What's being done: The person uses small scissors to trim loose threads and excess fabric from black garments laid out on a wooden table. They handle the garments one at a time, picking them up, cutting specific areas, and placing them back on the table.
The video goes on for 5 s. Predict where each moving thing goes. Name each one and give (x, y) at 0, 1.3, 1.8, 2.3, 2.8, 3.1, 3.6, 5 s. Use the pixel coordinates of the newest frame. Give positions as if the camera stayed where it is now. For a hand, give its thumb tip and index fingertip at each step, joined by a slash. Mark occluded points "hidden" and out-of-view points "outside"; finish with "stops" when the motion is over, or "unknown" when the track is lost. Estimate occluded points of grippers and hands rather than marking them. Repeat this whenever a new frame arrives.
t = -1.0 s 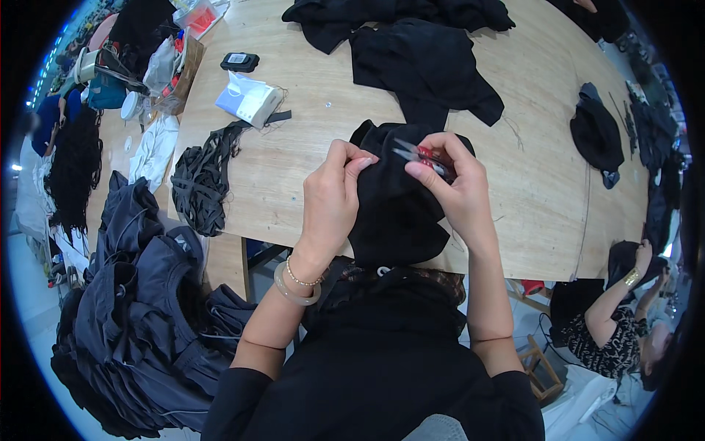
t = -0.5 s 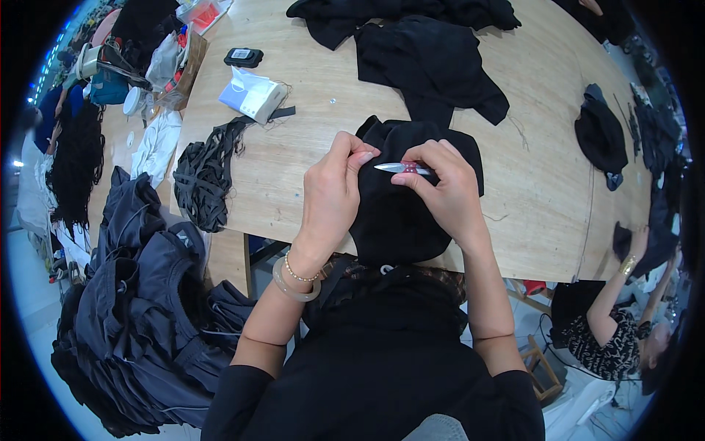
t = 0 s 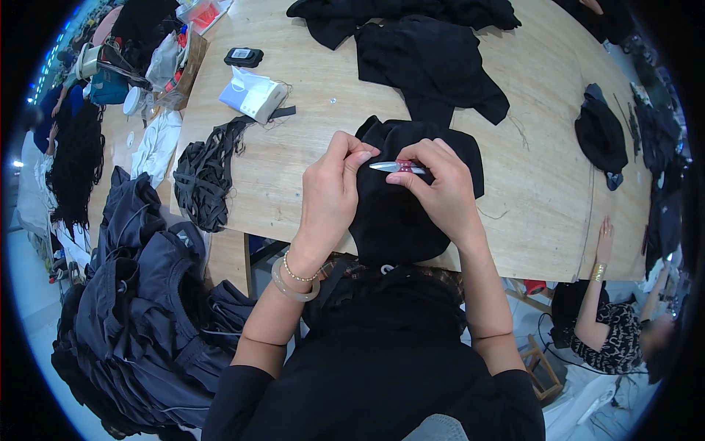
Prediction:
red-handled thread snips: (400, 166) (531, 110) (427, 164) (417, 165) (418, 165) (418, 164) (411, 161) (394, 156)
left hand: (361, 147)/(360, 152) (378, 174)/(371, 139) (382, 178)/(372, 130) (383, 178)/(372, 131) (382, 178)/(371, 133) (381, 177)/(370, 132) (376, 174)/(373, 153) (342, 139)/(343, 145)
right hand: (391, 179)/(407, 165) (503, 98)/(491, 103) (416, 172)/(434, 157) (408, 174)/(424, 161) (408, 172)/(425, 159) (408, 171)/(425, 160) (398, 170)/(415, 156) (385, 162)/(403, 155)

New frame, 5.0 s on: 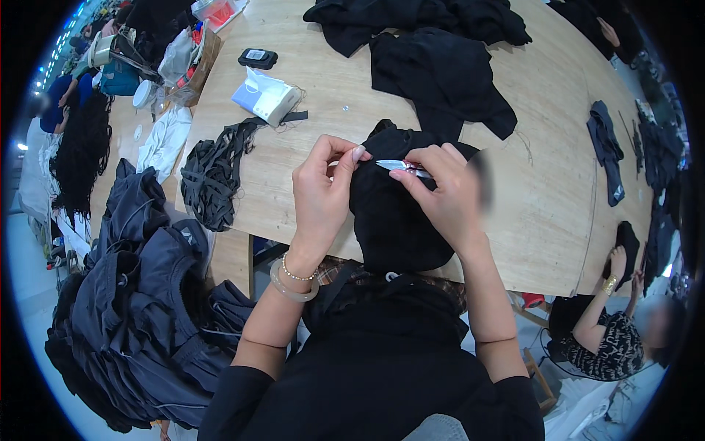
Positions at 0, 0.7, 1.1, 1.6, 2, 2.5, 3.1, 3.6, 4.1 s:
red-handled thread snips: (405, 166) (443, 173) (438, 187) (432, 182) (407, 173) (403, 179) (385, 173) (430, 163) (472, 154)
left hand: (356, 148)/(357, 153) (346, 182)/(348, 176) (377, 179)/(371, 161) (386, 186)/(380, 158) (373, 185)/(371, 178) (341, 155)/(342, 158) (340, 151)/(343, 157) (356, 215)/(358, 198) (376, 194)/(382, 188)
right hand: (397, 172)/(414, 166) (428, 181)/(437, 174) (429, 191)/(440, 183) (420, 187)/(433, 180) (400, 179)/(410, 171) (393, 181)/(412, 178) (375, 177)/(396, 172) (411, 186)/(405, 179) (441, 159)/(440, 162)

